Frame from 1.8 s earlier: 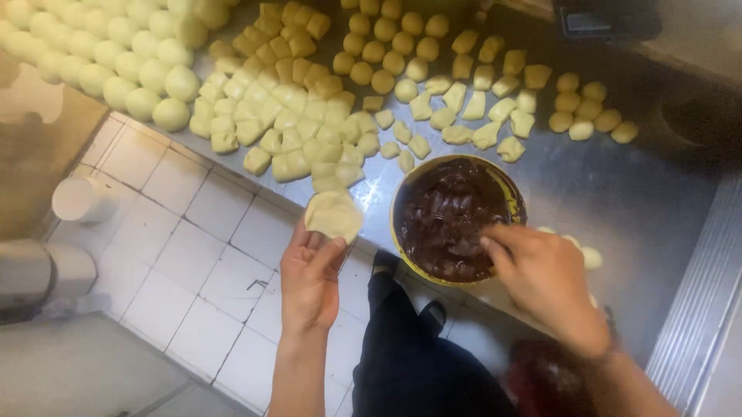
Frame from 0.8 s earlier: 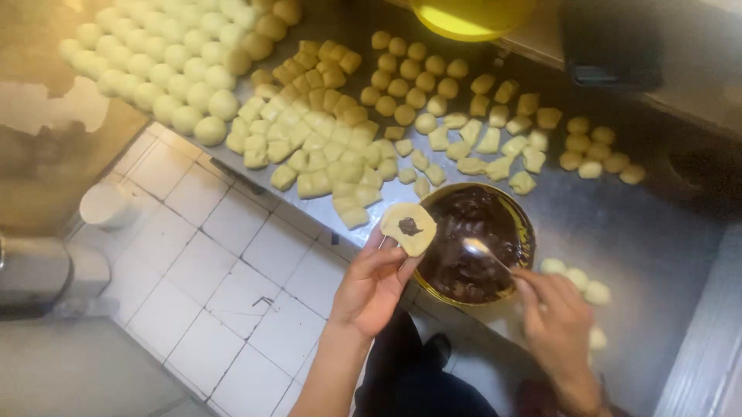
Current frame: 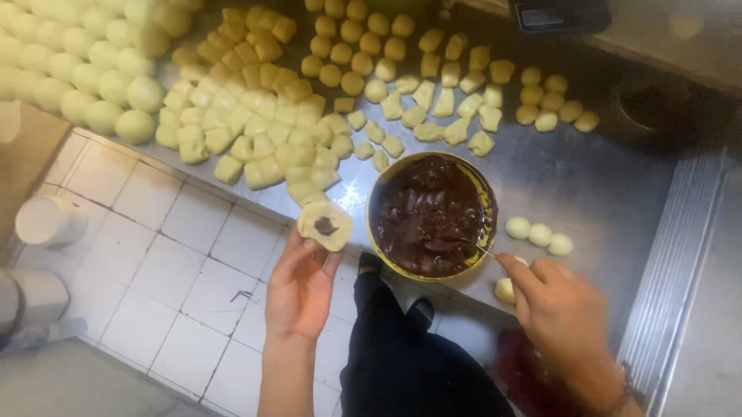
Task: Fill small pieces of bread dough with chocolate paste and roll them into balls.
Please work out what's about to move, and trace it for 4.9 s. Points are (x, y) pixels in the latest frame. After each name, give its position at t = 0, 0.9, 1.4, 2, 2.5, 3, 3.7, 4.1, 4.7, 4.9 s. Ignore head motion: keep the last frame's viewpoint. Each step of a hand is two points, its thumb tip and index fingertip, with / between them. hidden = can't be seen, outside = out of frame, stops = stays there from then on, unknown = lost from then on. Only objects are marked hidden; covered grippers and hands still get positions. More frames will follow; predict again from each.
small dough piece: (325, 226) (331, 240) (334, 250) (337, 249) (336, 249) (329, 258) (392, 246) (398, 245) (412, 257) (407, 255)
metal spoon: (483, 250) (465, 299) (483, 229) (477, 265) (497, 300) (479, 251) (441, 254) (460, 246) (493, 258) (493, 258)
left hand: (309, 244)/(312, 208) (311, 254)/(320, 225) (312, 263)/(323, 234) (312, 257)/(325, 230) (311, 260)/(325, 233) (310, 270)/(317, 241) (387, 275)/(392, 229) (390, 272)/(382, 218) (396, 287)/(387, 237) (396, 286)/(387, 228)
right hand: (514, 283)/(502, 258) (496, 340)/(483, 309) (500, 256)/(493, 237) (504, 272)/(491, 264) (540, 331)/(523, 307) (498, 269)/(490, 256) (465, 274)/(460, 260) (463, 251)/(457, 226) (458, 247)/(437, 242) (435, 298)/(428, 253)

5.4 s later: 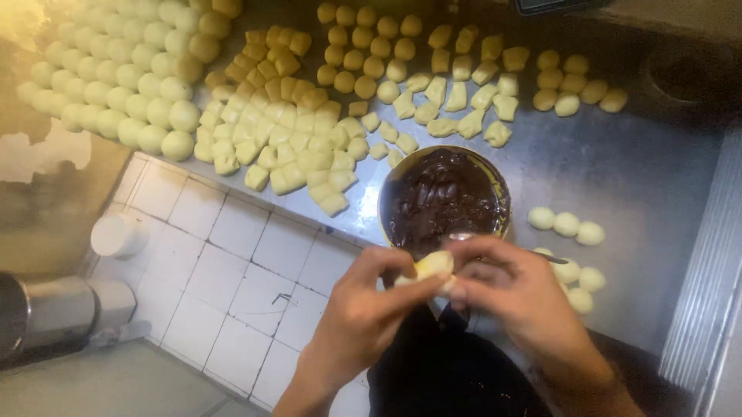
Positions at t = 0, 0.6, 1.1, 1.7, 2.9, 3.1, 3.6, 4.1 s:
small dough piece: (432, 270) (455, 264) (461, 264) (473, 237) (491, 252) (594, 183) (552, 181) (552, 181)
left hand: (420, 304)/(444, 281) (459, 287)/(456, 238) (461, 270)/(464, 226) (402, 177)/(496, 150) (427, 175)/(505, 146) (349, 174)/(405, 138) (285, 204)/(341, 156) (276, 207)/(330, 162)
right hand: (454, 285)/(448, 254) (461, 307)/(482, 260) (478, 281)/(483, 270) (475, 249)/(487, 231) (486, 275)/(502, 225) (588, 200)/(646, 131) (558, 196)/(563, 152) (570, 135)/(586, 111)

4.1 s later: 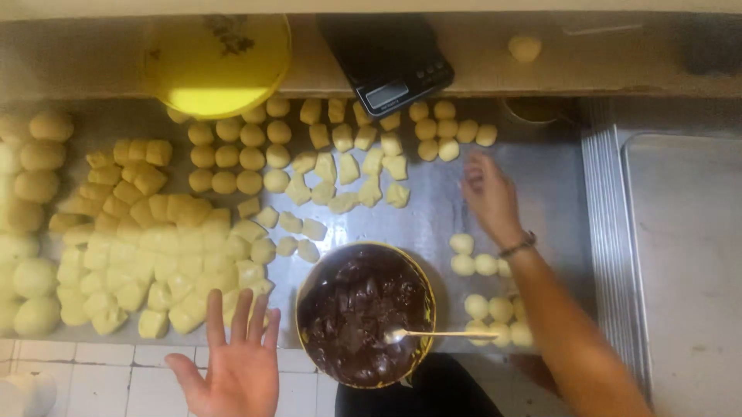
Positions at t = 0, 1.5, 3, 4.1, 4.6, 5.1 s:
small dough piece: (449, 149) (418, 273) (192, 351) (283, 313) (332, 314) (334, 367)
metal spoon: (442, 335) (442, 335) (363, 315) (389, 306) (400, 309) (410, 313)
left hand: (158, 361)/(216, 287) (403, 333)/(397, 276) (167, 412)/(154, 355) (253, 386)/(250, 312) (326, 372)/(301, 309) outside/(305, 410)
right hand: (460, 183)/(468, 158) (443, 257)/(437, 248) (373, 309)/(374, 308) (406, 318)/(399, 297) (360, 325)/(347, 315) outside/(326, 416)

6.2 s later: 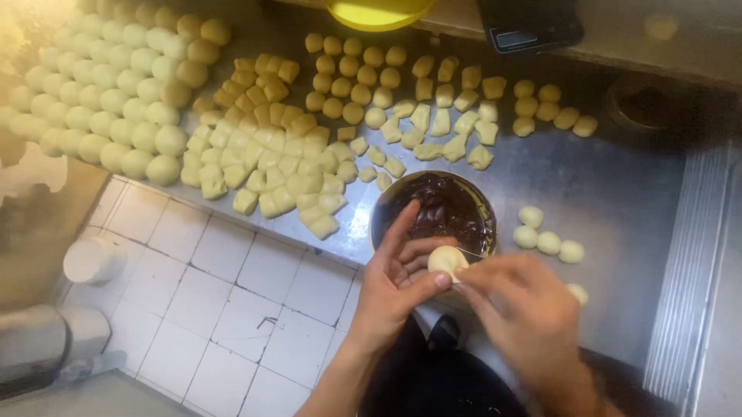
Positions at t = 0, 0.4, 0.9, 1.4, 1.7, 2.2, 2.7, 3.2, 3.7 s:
small dough piece: (531, 217) (531, 217) (531, 217) (531, 217) (531, 217) (519, 223) (511, 227) (516, 226) (525, 229)
small dough piece: (448, 264) (443, 249) (451, 247) (435, 281) (483, 263) (555, 229) (556, 220) (549, 222) (547, 234)
left hand: (445, 277)/(414, 205) (425, 239)/(443, 220) (391, 200)/(470, 176) (381, 204)/(464, 172) (418, 186)/(496, 161) (532, 150)/(564, 165) (508, 229)/(531, 206) (509, 228)/(514, 219) (516, 214)/(518, 201)
right hand: (464, 283)/(471, 262) (447, 281)/(450, 258) (459, 248)/(469, 239) (413, 270)/(422, 251) (451, 276)/(487, 231) (546, 246)/(578, 188) (550, 225)/(557, 209) (542, 226)/(551, 213) (544, 236)/(549, 223)

